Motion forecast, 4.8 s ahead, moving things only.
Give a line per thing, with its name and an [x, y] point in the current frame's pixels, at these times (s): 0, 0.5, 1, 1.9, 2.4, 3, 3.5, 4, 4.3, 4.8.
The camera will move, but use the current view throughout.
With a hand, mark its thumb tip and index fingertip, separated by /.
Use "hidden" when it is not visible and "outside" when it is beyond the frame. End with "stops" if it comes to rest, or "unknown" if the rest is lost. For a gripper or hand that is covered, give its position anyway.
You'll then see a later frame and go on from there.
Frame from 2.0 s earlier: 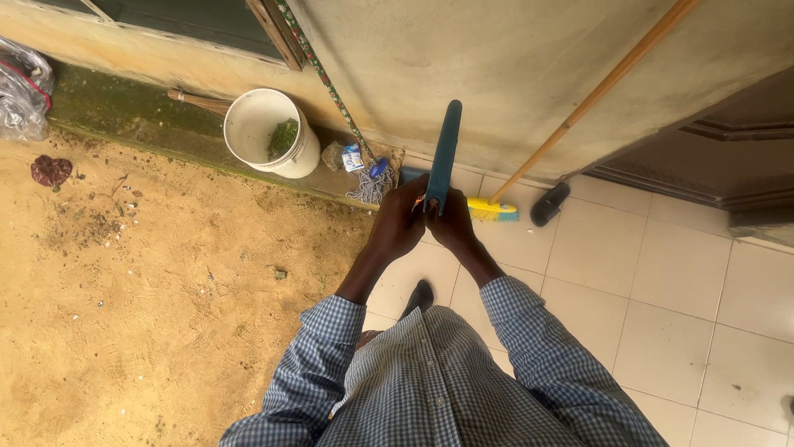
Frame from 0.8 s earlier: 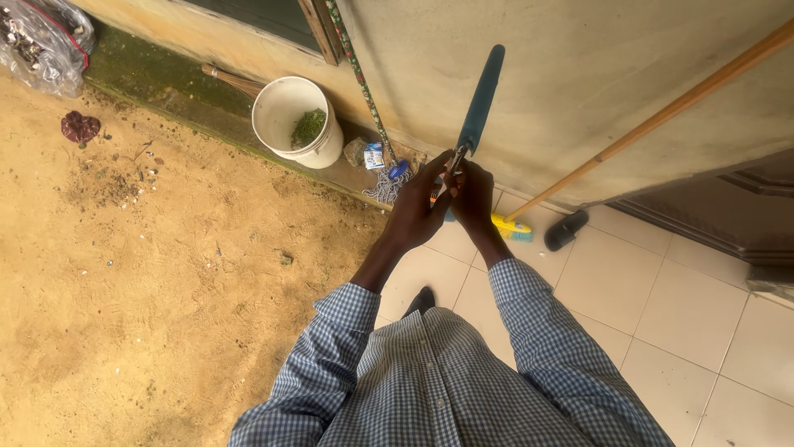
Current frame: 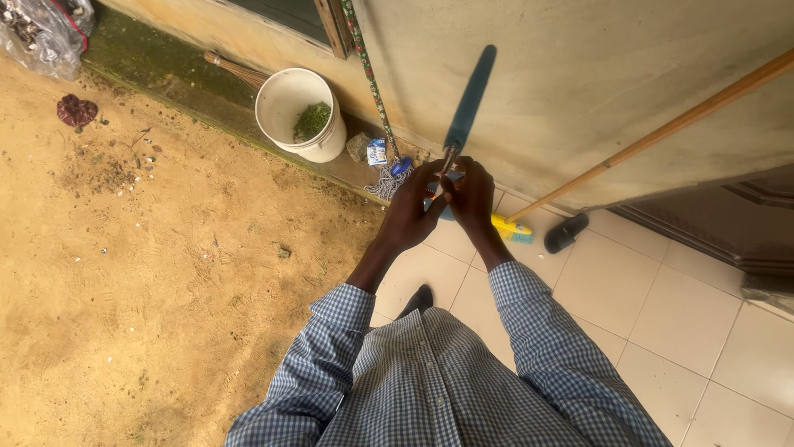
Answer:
long-handled teal dustpan: [447, 164] [431, 175] stops
yellow broom with wooden handle: [610, 163] [610, 163] [610, 163] [610, 163] [610, 163] [610, 163] [638, 127] [634, 158] [655, 197] [677, 323]
left hand: [450, 194]/[447, 159] [431, 192]/[424, 163] [424, 200]/[417, 199] [524, 238]/[525, 232] [614, 266]/[617, 261] [652, 187]/[652, 186] [631, 148]/[653, 108] [645, 165]/[650, 156] [676, 205]/[682, 196] [696, 347]/[691, 339]
right hand: [443, 176]/[454, 160] [441, 192]/[455, 180] [437, 194]/[450, 185] [540, 223]/[551, 219] [637, 261]/[644, 261] [663, 213]/[670, 214] [674, 103]/[720, 86] [687, 117]/[685, 119] [713, 166]/[710, 171] [775, 337]/[775, 336]

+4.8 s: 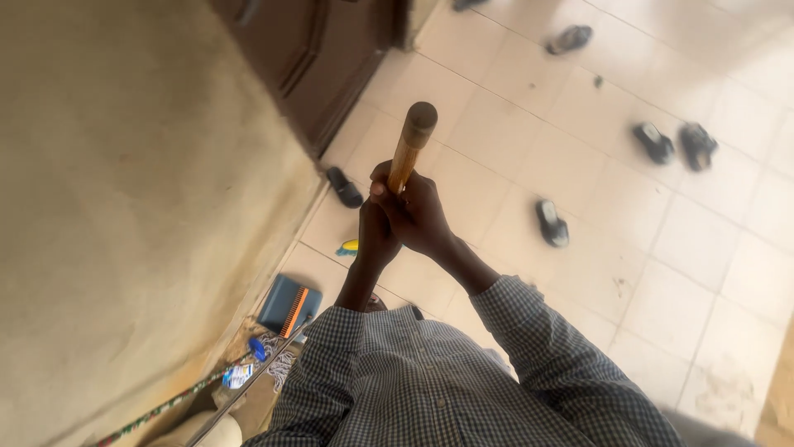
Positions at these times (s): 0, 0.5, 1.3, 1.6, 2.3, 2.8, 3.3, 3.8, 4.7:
yellow broom with wooden handle: [396, 186] [511, 225] [668, 428] outside outside outside outside outside outside
left hand: [404, 201]/[400, 199] [524, 255]/[521, 237] outside outside outside outside outside outside outside
right hand: [374, 187]/[375, 183] [531, 217]/[530, 215] outside outside outside outside outside outside outside

